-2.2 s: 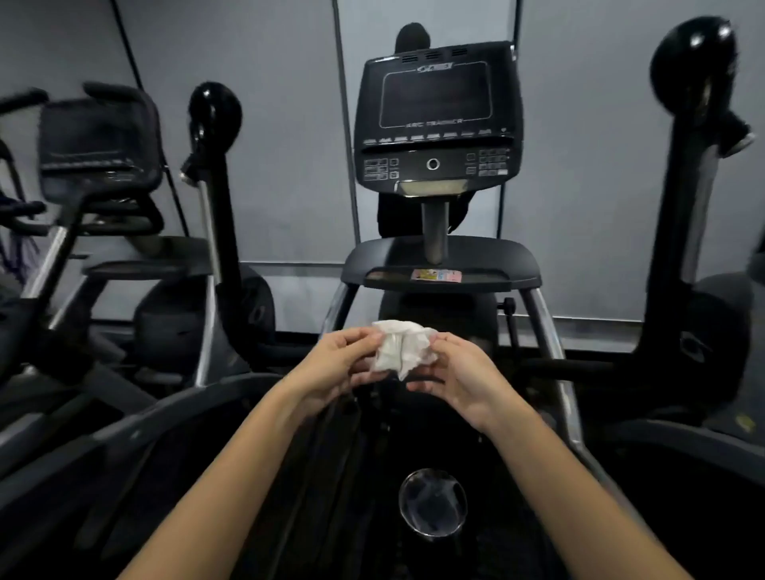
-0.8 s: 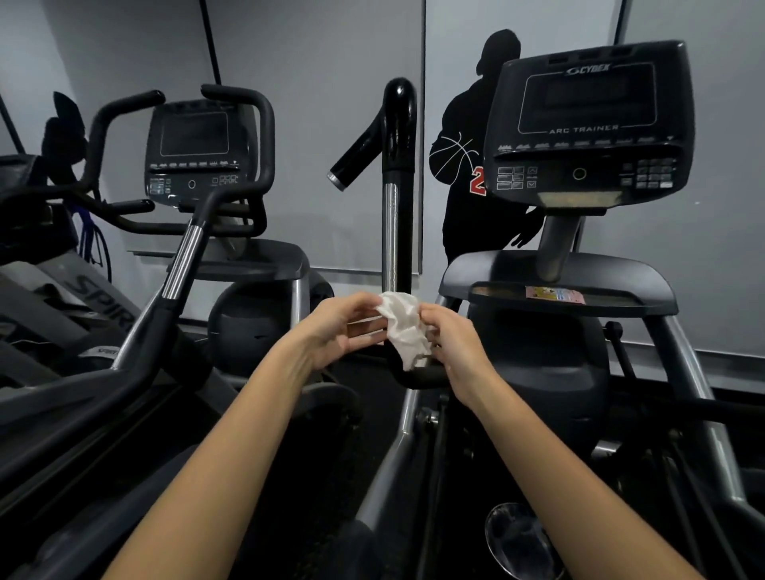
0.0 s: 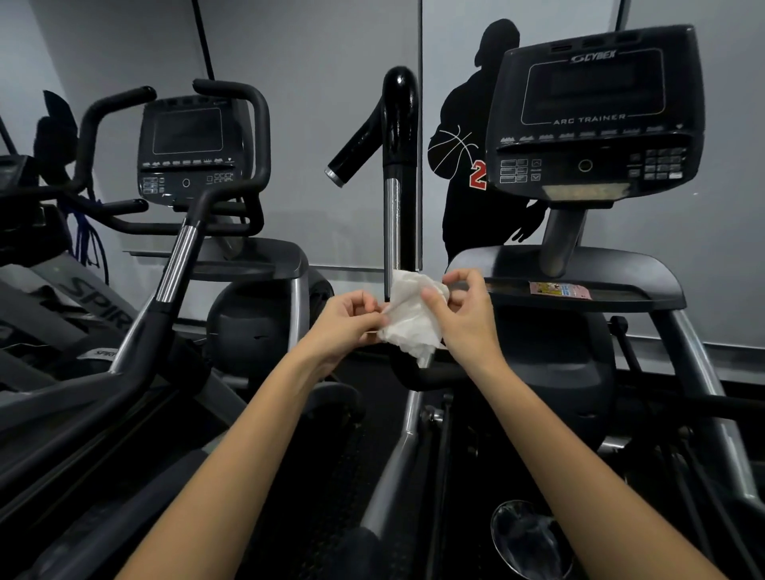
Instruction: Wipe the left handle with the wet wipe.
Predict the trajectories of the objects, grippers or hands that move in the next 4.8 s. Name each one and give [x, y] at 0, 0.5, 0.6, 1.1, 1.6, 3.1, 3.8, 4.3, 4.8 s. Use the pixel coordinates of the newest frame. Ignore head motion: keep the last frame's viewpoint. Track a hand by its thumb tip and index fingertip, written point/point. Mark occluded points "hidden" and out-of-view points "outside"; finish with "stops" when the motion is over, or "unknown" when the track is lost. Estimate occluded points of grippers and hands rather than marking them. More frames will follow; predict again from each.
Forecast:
white wet wipe: [412, 316] [401, 274] [398, 275] [396, 261] [398, 240] [399, 212] [399, 197] [399, 190] [401, 187]
left hand: [385, 325]/[373, 315] [389, 300]/[398, 282] [382, 298]/[390, 280] [400, 312]/[400, 259] [394, 266]/[400, 231] [391, 258]/[410, 221] [402, 238]/[408, 197] [403, 230]/[410, 191] [407, 221]/[409, 178]
right hand: [426, 286]/[443, 278] [410, 314]/[398, 280] [408, 320]/[396, 278] [413, 330]/[425, 300] [392, 328]/[393, 317] [393, 326]/[413, 282] [395, 356]/[408, 309] [396, 355]/[409, 308] [418, 351]/[399, 303]

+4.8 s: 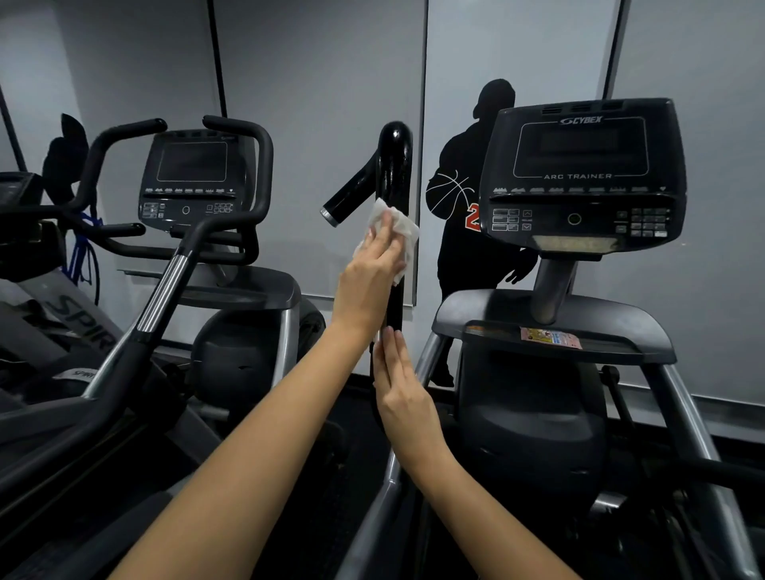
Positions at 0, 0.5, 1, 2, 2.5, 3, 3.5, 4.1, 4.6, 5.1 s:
white wet wipe: [391, 233] [390, 228] [388, 243] [379, 255] [379, 274] [375, 304] [381, 260] [382, 227] [383, 182] [386, 184]
left hand: [396, 266]/[400, 225] [385, 273]/[399, 228] [385, 262]/[377, 220] [389, 253]/[388, 267] [388, 268]/[390, 277] [393, 310]/[388, 321] [395, 249]/[386, 270] [398, 242]/[386, 231] [378, 223]/[376, 174] [373, 227]/[384, 177]
right hand: [401, 399]/[383, 348] [412, 376]/[386, 345] [408, 381]/[381, 345] [405, 379]/[381, 347] [389, 400]/[379, 346] [384, 388]/[396, 322] [382, 390]/[385, 336] [382, 391]/[384, 335] [386, 397]/[382, 337] [379, 392]/[382, 337]

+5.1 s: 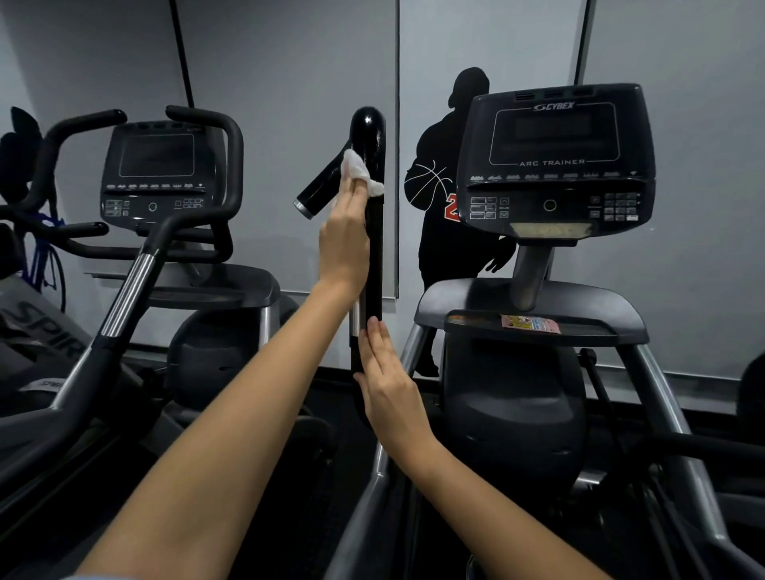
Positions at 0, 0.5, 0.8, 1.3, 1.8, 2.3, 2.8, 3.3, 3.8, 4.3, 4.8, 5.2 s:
white wet wipe: [360, 172] [359, 185] [351, 210] [353, 195] [362, 185] [359, 168] [352, 176] [348, 175] [359, 165] [367, 132] [370, 128] [354, 167]
left hand: [348, 217]/[357, 164] [366, 217]/[364, 187] [348, 239]/[340, 209] [372, 253]/[361, 241] [376, 251]/[349, 222] [376, 254]/[349, 223] [382, 245]/[352, 217] [378, 250]/[353, 218] [387, 219]/[358, 195] [381, 225]/[358, 197] stops
right hand: [362, 387]/[362, 331] [379, 200]/[371, 174] [366, 192]/[360, 190] [364, 213]/[369, 177] [387, 212]/[371, 194] [388, 203]/[370, 185] [385, 171]/[369, 194] [377, 178]/[372, 201] [389, 176]/[377, 173] [382, 141]/[373, 146] [388, 141]/[377, 154] [389, 196]/[372, 189]

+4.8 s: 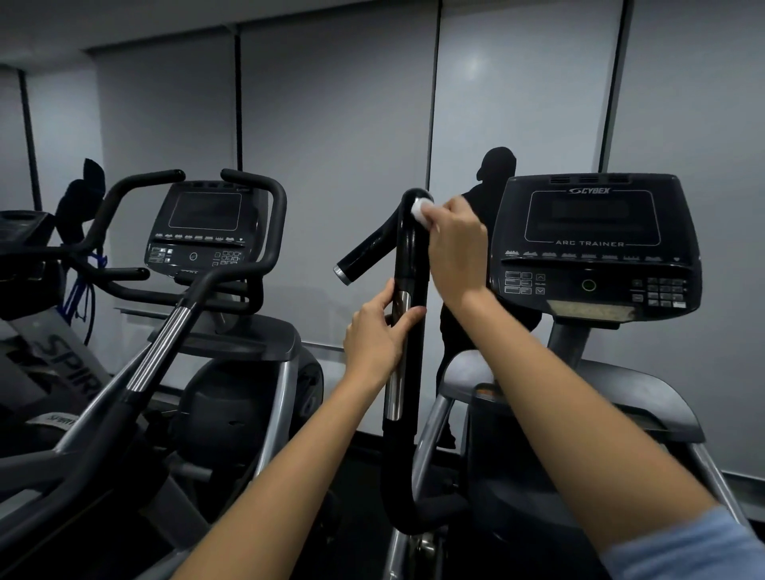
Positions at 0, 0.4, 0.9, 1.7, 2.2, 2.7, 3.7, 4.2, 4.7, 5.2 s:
white wet wipe: [422, 212] [403, 246] [408, 229] [407, 189] [409, 197] [398, 218] [410, 221] [416, 205] [404, 207] [441, 211]
left hand: [425, 304]/[400, 272] [426, 304]/[399, 273] [428, 303]/[399, 273] [428, 308]/[400, 271] [427, 307]/[401, 271] [430, 305]/[400, 272] [424, 310]/[414, 273] [424, 310]/[405, 272] [398, 250]/[375, 224] [428, 199]/[436, 195]
right hand: [439, 225]/[427, 236] [436, 276]/[420, 268] [438, 269]/[422, 258] [420, 181]/[426, 197] [425, 193]/[428, 201] [424, 204]/[407, 210] [426, 241]/[420, 233] [423, 204]/[420, 214] [427, 189]/[407, 183] [443, 222]/[442, 201]

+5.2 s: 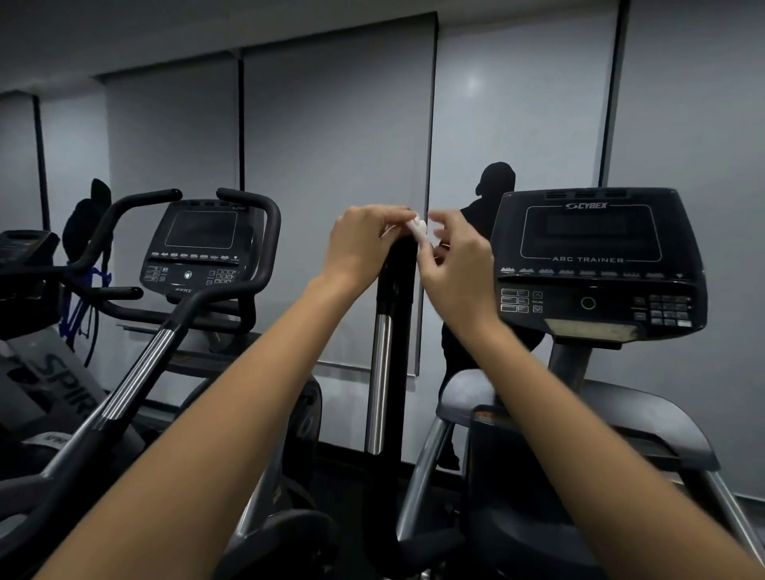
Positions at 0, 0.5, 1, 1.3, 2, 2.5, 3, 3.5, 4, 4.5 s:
white wet wipe: [422, 231] [404, 214] [404, 204] [401, 202] [377, 240] [362, 264] [353, 280] [357, 272] [360, 263] [365, 256]
left hand: [408, 219]/[417, 214] [380, 206]/[398, 199] [383, 207]/[397, 197] [385, 211]/[396, 198] [376, 239]/[380, 253] [356, 275]/[354, 270] [342, 297]/[354, 283] [329, 325]/[345, 308] [356, 276]/[366, 255] [370, 263]/[368, 258]
right hand: [424, 243]/[423, 221] [388, 285]/[398, 264] [391, 309]/[393, 276] [407, 287]/[394, 270] [407, 286]/[396, 271] [405, 287]/[398, 270] [403, 287]/[397, 270] [401, 311]/[401, 273] [403, 287]/[397, 269] [404, 286]/[399, 267]

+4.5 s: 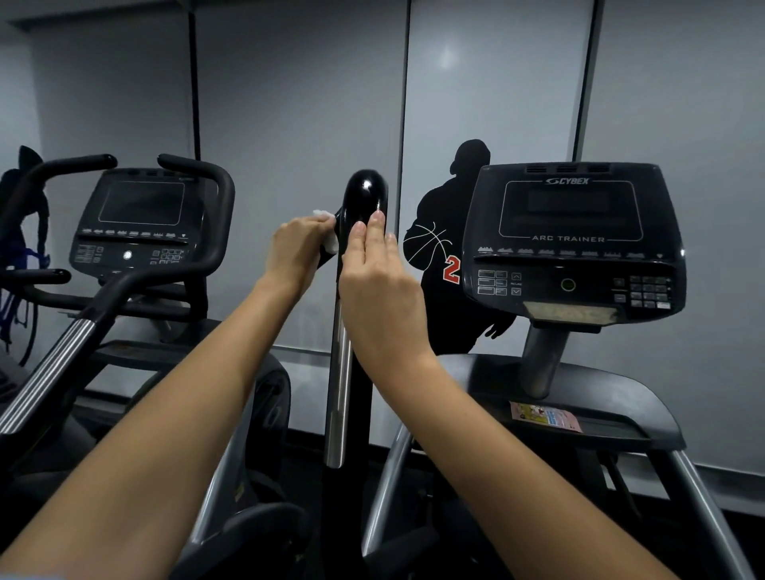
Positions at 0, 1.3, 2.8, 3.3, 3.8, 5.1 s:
white wet wipe: [326, 231] [276, 275] [279, 275] [301, 256] [316, 234] [309, 252]
left hand: [333, 239]/[331, 233] [286, 293]/[283, 276] [269, 289]/[283, 270] [278, 268]/[300, 265] [298, 245]/[311, 258] [289, 278]/[317, 242]

